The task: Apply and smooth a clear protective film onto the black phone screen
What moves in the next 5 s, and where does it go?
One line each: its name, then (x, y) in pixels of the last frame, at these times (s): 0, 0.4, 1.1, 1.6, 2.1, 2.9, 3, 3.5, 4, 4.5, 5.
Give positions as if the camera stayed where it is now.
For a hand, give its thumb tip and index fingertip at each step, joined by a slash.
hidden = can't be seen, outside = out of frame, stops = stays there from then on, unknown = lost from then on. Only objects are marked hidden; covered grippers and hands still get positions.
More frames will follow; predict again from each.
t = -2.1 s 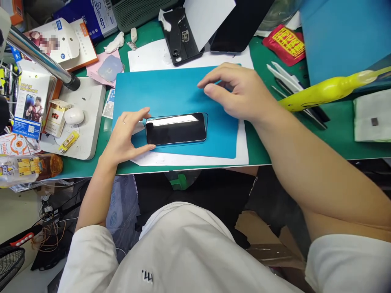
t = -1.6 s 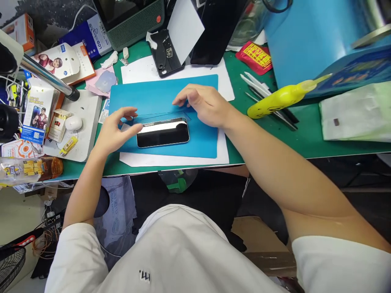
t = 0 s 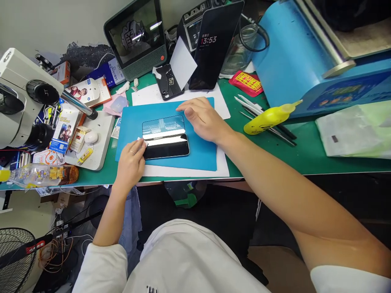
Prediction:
small white cleaning wipe: (141, 142) (136, 162) (141, 142) (142, 143) (155, 146) (161, 149) (162, 146) (163, 147) (181, 138) (189, 140) (180, 152)
left hand: (140, 154)/(149, 143) (150, 176)/(153, 154) (152, 161)/(151, 140) (156, 160)/(155, 139) (159, 168)/(158, 145) (173, 171)/(163, 148) (176, 167)/(163, 145) (174, 162)/(162, 144) (186, 153)/(180, 136) (199, 161)/(189, 139) (182, 174)/(180, 152)
right hand: (186, 109)/(174, 115) (183, 113)/(172, 120) (177, 121)/(176, 125) (176, 122)/(174, 126) (177, 120)/(174, 123) (175, 119)/(173, 123) (175, 119)/(174, 123) (175, 118)/(175, 124) (175, 115)/(176, 123) stops

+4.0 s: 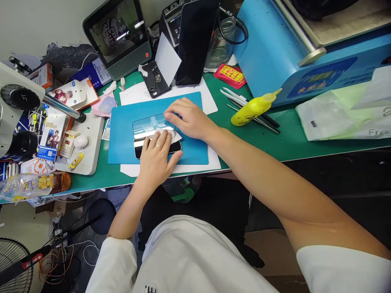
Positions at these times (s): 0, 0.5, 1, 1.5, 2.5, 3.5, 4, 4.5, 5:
small white cleaning wipe: (170, 137) (179, 138) (170, 152) (146, 156) (139, 149) (144, 149) (145, 139) (146, 150) (155, 139)
left hand: (178, 151)/(171, 134) (192, 157)/(180, 137) (176, 172)/(172, 150) (153, 174)/(147, 153) (149, 166)/(140, 148) (155, 166)/(146, 148) (160, 153)/(147, 136) (158, 168)/(147, 148) (174, 156)/(159, 138)
right hand: (164, 114)/(165, 122) (164, 113)/(166, 121) (165, 113)/(166, 121) (164, 114)/(165, 122) (165, 114)/(165, 121) (164, 113)/(164, 121) (165, 117)/(165, 121) (169, 145)/(165, 129) (173, 153)/(170, 132)

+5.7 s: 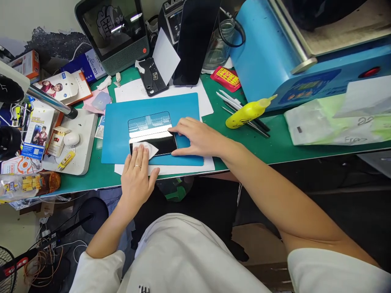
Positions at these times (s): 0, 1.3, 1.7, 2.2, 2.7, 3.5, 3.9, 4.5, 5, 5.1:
small white cleaning wipe: (146, 150) (172, 144) (172, 144) (170, 136) (168, 148) (164, 138) (154, 145) (147, 140) (143, 153) (142, 150)
left hand: (155, 168)/(149, 148) (183, 163)/(173, 144) (183, 163)/(174, 144) (186, 154)/(174, 135) (182, 170)/(171, 149) (178, 156)/(166, 135) (165, 164)/(156, 144) (160, 157)/(149, 139) (155, 171)/(145, 150) (153, 167)/(143, 148)

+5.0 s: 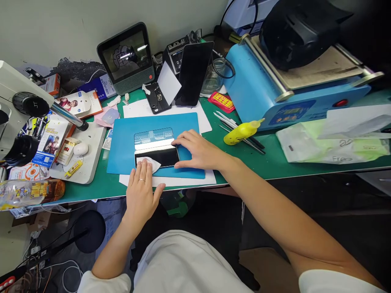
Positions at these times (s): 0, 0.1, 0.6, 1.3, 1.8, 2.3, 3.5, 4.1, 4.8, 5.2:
small white cleaning wipe: (148, 164) (147, 161) (141, 156) (138, 154) (143, 163) (165, 160) (158, 150) (143, 159) (147, 154) (150, 157)
left hand: (160, 182)/(151, 162) (158, 178)/(149, 159) (153, 170)/(144, 153) (150, 167)/(138, 152) (153, 180)/(144, 159) (176, 180)/(167, 160) (165, 163)/(157, 148) (151, 176)/(144, 157) (159, 170)/(149, 151) (165, 175)/(151, 153)
right hand: (171, 168)/(169, 146) (171, 168)/(169, 146) (171, 168)/(169, 146) (171, 168)/(169, 146) (172, 169)/(169, 147) (182, 154)/(169, 146) (179, 156)/(167, 142) (173, 168)/(169, 146) stops

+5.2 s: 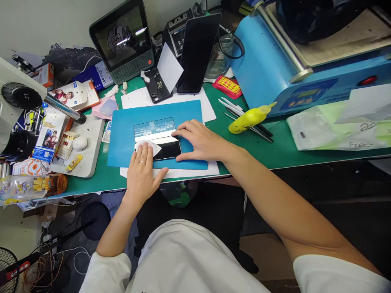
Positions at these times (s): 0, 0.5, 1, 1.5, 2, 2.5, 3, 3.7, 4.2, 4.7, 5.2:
small white cleaning wipe: (150, 149) (152, 158) (158, 142) (158, 154) (163, 150) (167, 142) (164, 154) (174, 139) (174, 149) (177, 149) (175, 136)
left hand: (166, 167)/(151, 145) (167, 179)/(154, 154) (173, 159)/(158, 139) (172, 176)/(160, 151) (176, 169)/(165, 147) (180, 159)/(167, 140) (177, 177)/(167, 154) (191, 159)/(175, 137) (193, 174)/(176, 150) (194, 174)/(181, 150) (197, 157)/(180, 136)
right hand: (173, 160)/(169, 136) (174, 159)/(170, 137) (173, 159)/(169, 136) (173, 159)/(170, 136) (173, 159)/(169, 136) (173, 158)/(171, 135) (173, 159)/(171, 136) (174, 157)/(171, 131) (175, 160)/(170, 135) (176, 162)/(170, 136) (182, 148)/(168, 130)

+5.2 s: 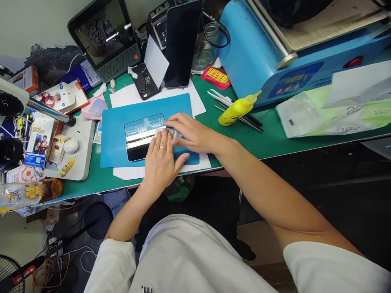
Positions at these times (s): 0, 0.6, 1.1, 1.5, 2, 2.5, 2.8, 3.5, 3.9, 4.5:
small white cleaning wipe: (166, 133) (169, 153) (162, 136) (163, 141) (165, 144) (161, 138) (161, 147) (158, 137) (158, 147) (155, 143)
left hand: (188, 153)/(171, 133) (186, 176)/(172, 152) (187, 157)/(166, 135) (185, 166)/(167, 142) (186, 168)/(168, 145) (176, 155)/(160, 136) (179, 167)/(163, 146) (173, 154)/(156, 136) (175, 167)/(159, 146) (171, 162)/(155, 142)
right hand: (171, 145)/(159, 128) (169, 137)/(160, 131) (169, 134)/(160, 130) (168, 135)/(161, 130) (169, 137)/(161, 133) (167, 153)/(160, 132) stops

